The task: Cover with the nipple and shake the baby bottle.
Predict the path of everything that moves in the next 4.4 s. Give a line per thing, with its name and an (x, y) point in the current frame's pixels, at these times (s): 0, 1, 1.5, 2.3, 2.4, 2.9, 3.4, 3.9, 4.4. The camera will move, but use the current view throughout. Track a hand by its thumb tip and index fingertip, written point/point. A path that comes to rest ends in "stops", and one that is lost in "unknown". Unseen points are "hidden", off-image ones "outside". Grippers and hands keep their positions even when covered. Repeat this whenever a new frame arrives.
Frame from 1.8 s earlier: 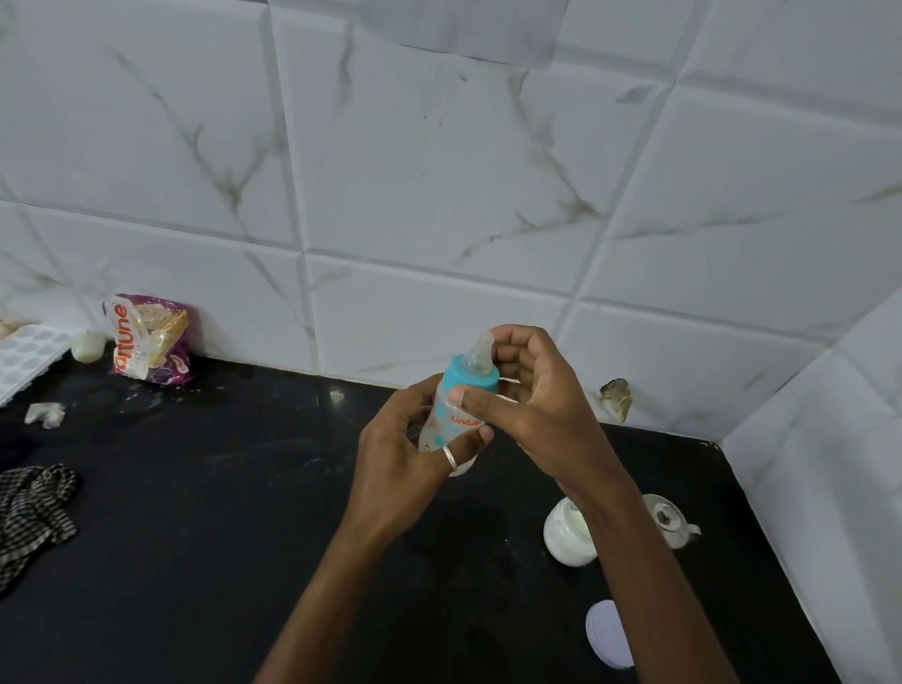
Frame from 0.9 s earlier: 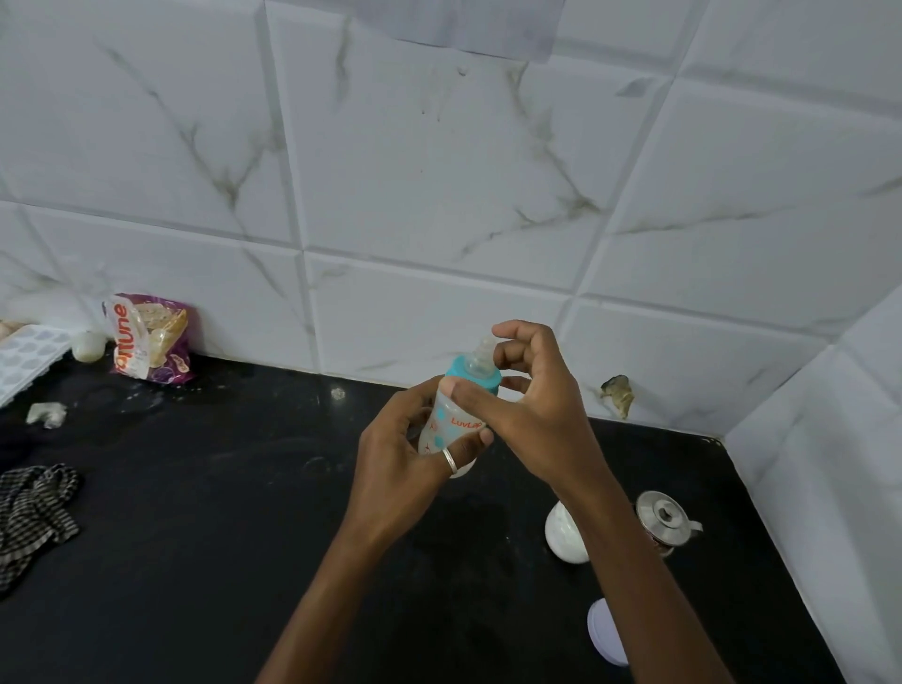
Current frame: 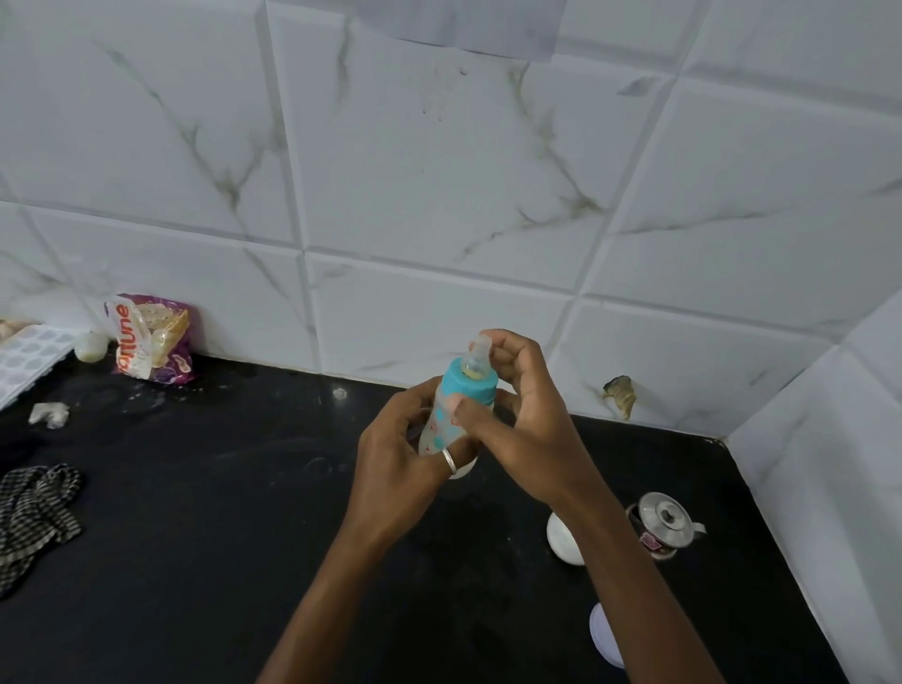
clear baby bottle with blue nipple cap: (455, 408) (457, 415) (456, 405) (465, 404) (465, 404) (464, 403) (467, 402) (467, 395) (472, 434)
left hand: (478, 435)/(448, 377) (483, 437)/(456, 384) (483, 421)/(456, 377) (490, 417)/(471, 373) (488, 417)/(472, 368) (474, 410)/(466, 370) (486, 411)/(472, 374) (497, 421)/(464, 363) (482, 458)/(466, 396)
right hand: (448, 402)/(477, 343) (452, 390)/(479, 339) (454, 368)/(485, 343) (463, 363)/(475, 334) (464, 362)/(479, 333) (461, 357)/(483, 331) (459, 357)/(488, 333) (474, 373)/(490, 340) (443, 446)/(466, 414)

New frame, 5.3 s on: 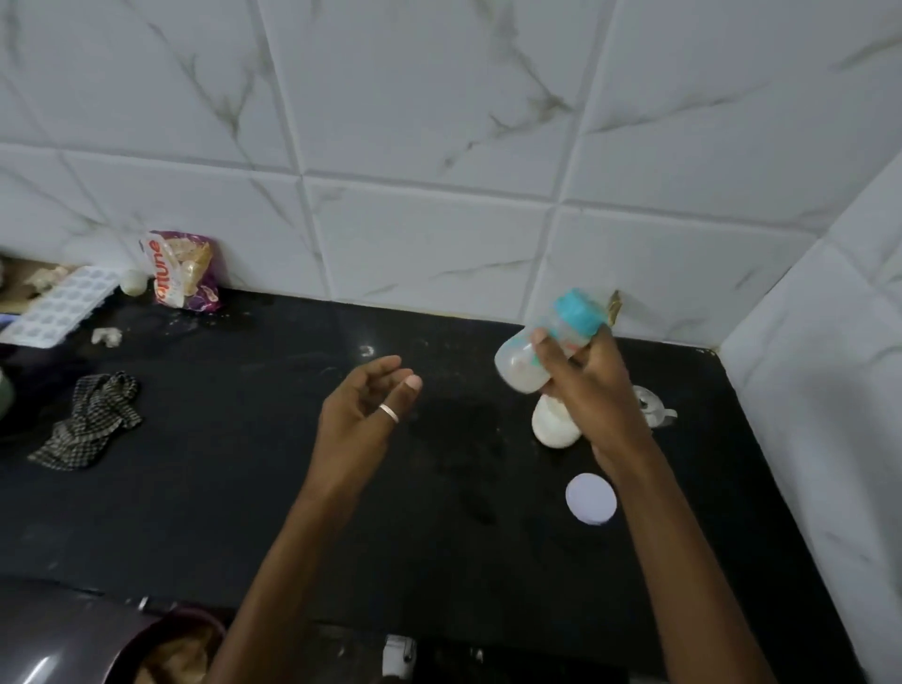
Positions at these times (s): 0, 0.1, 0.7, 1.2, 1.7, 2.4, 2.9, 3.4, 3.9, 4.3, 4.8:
clear baby bottle with blue nipple cap: (547, 343) (561, 342) (605, 282) (581, 245) (515, 251) (536, 296) (539, 300) (529, 315) (525, 306) (492, 319) (501, 306)
left hand: (414, 385)/(404, 361) (409, 396)/(402, 375) (434, 332)/(433, 314) (420, 283)/(425, 271) (400, 250)/(414, 245) (396, 259)/(413, 262) (403, 269)/(419, 270) (404, 272)/(421, 273) stops
right hand: (539, 332)/(554, 312) (545, 327)/(567, 308) (594, 268)/(601, 254) (585, 208)/(578, 212) (517, 218)/(516, 221) (528, 276)/(532, 272) (536, 279)/(529, 281) (526, 296)/(524, 295) (523, 289)/(519, 286) (492, 296)/(501, 291) (496, 281)/(503, 283)

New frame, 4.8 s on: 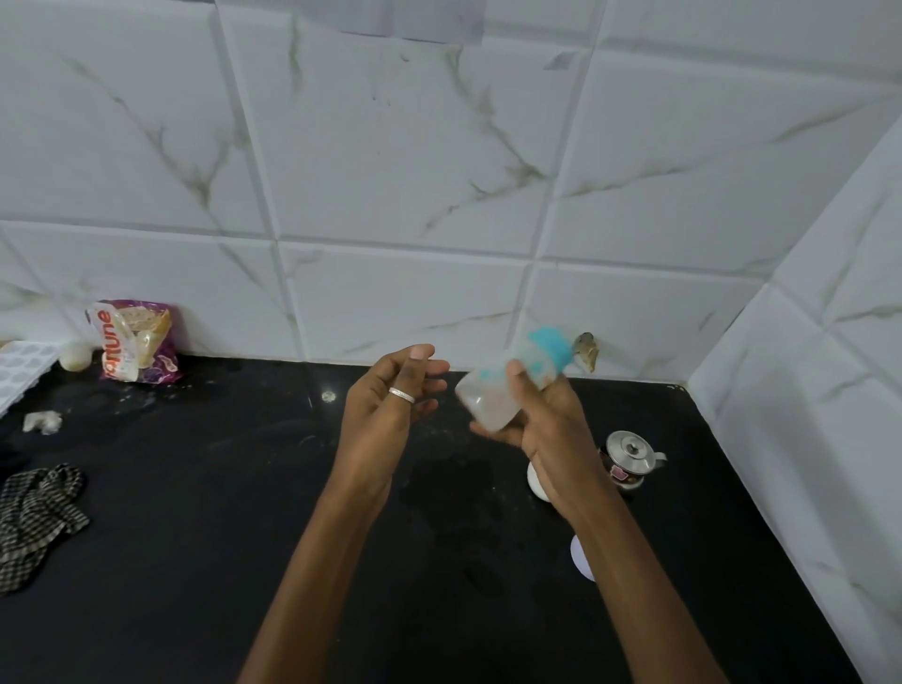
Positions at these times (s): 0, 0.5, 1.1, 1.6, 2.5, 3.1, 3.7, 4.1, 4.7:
clear baby bottle with blue nipple cap: (513, 379) (528, 375) (497, 396) (489, 390) (500, 377) (537, 375) (530, 391) (508, 410) (515, 410)
left hand: (416, 356)/(432, 352) (411, 360)/(426, 355) (411, 367)/(428, 363) (404, 373)/(421, 371) (389, 373)/(409, 371) (403, 369)/(420, 370) (416, 371)/(432, 371) (417, 374)/(433, 373) (416, 379)/(433, 380)
right hand: (512, 358)/(509, 353) (527, 356)/(514, 350) (497, 374)/(500, 360) (488, 371)/(495, 351) (484, 377)/(500, 347) (515, 371)/(519, 353) (513, 386)/(519, 369) (496, 403)/(503, 381) (503, 402)/(512, 385)

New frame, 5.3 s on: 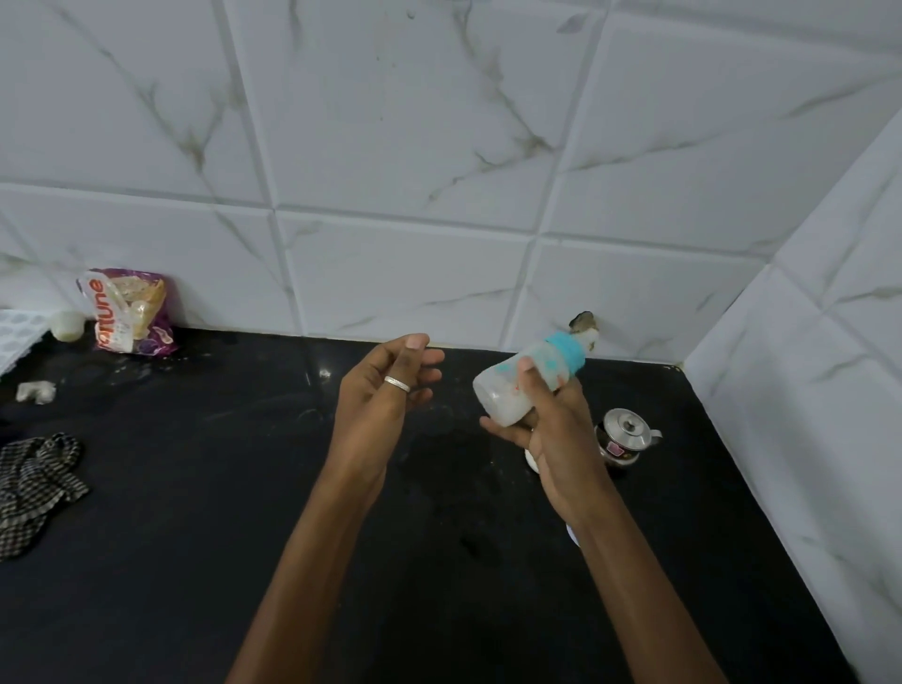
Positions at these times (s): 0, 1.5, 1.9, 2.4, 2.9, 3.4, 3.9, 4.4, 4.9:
clear baby bottle with blue nipple cap: (528, 378) (495, 384) (527, 354) (517, 352) (510, 354) (542, 345) (520, 357) (566, 329) (512, 358)
left hand: (415, 340)/(432, 341) (399, 345)/(414, 348) (395, 344)/(413, 344) (401, 341)/(416, 341) (401, 341)/(416, 342) (408, 339)/(424, 342) stops
right hand: (514, 363)/(520, 358) (492, 373)/(491, 355) (522, 337)/(519, 329) (517, 337)/(514, 323) (509, 335)/(507, 323) (542, 329)/(533, 319) (519, 336)/(519, 324) (564, 312)/(555, 306) (511, 339)/(509, 325)

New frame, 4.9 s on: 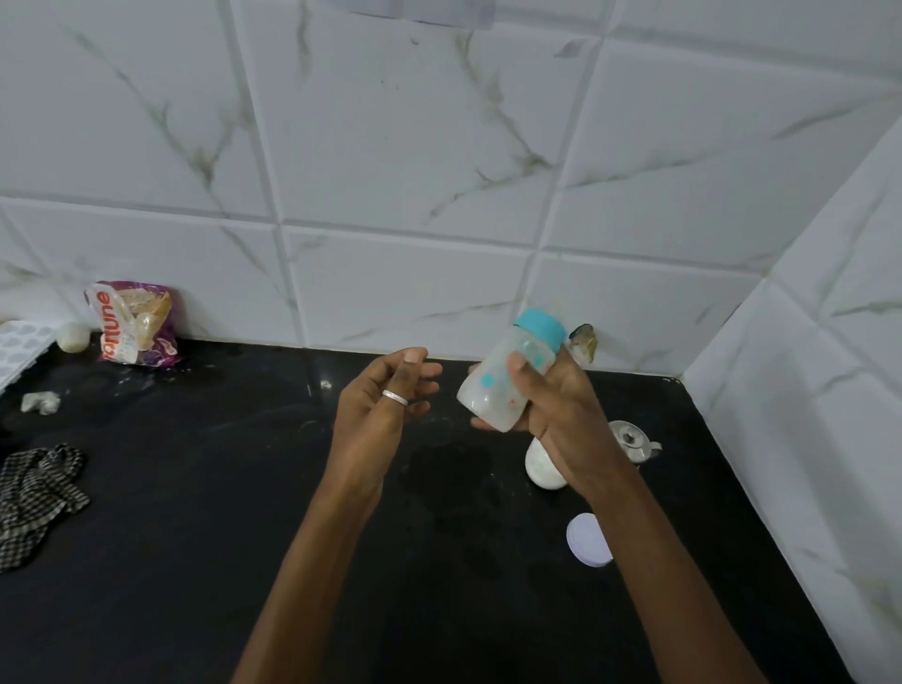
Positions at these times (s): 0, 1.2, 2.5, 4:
clear baby bottle with blue nipple cap: (512, 371) (572, 354) (556, 357) (529, 371)
right hand: (511, 353)/(509, 338) (581, 330)/(561, 328) (563, 333)/(548, 330) (528, 351)/(524, 347)

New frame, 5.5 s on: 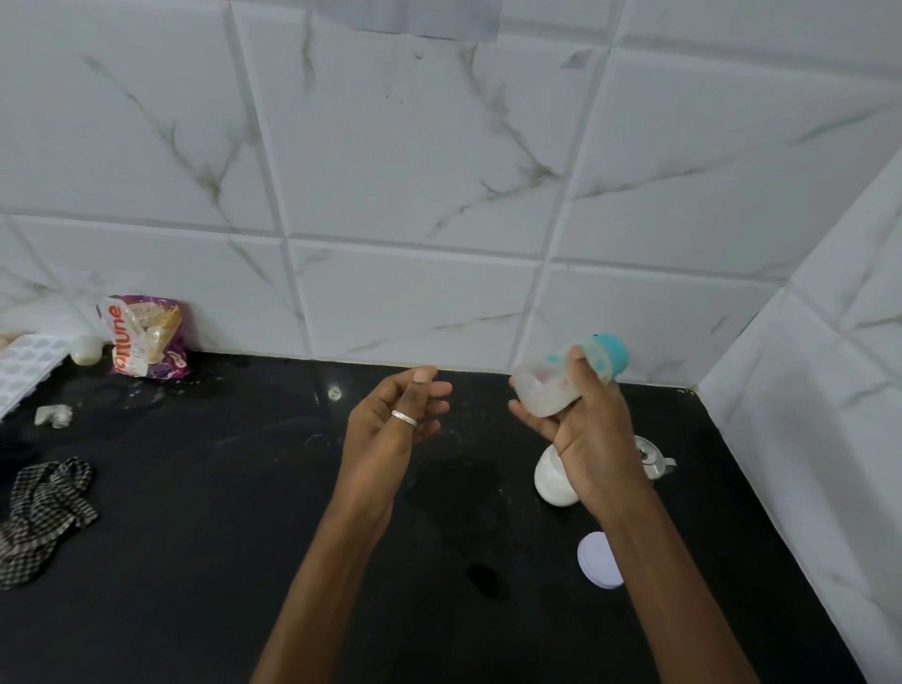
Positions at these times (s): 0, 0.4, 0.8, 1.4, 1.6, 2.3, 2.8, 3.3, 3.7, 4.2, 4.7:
clear baby bottle with blue nipple cap: (567, 375) (539, 390) (515, 404) (508, 410) (547, 382) (521, 392) (546, 362) (569, 342) (546, 360) (582, 338) (564, 349)
right hand: (567, 355)/(555, 352) (532, 368)/(532, 366) (507, 391)/(509, 378) (504, 399)/(507, 376) (536, 362)/(541, 353) (514, 382)/(517, 364) (531, 347)/(543, 333) (556, 327)/(554, 319) (537, 345)/(539, 332) (577, 324)/(567, 316) (560, 333)/(551, 322)

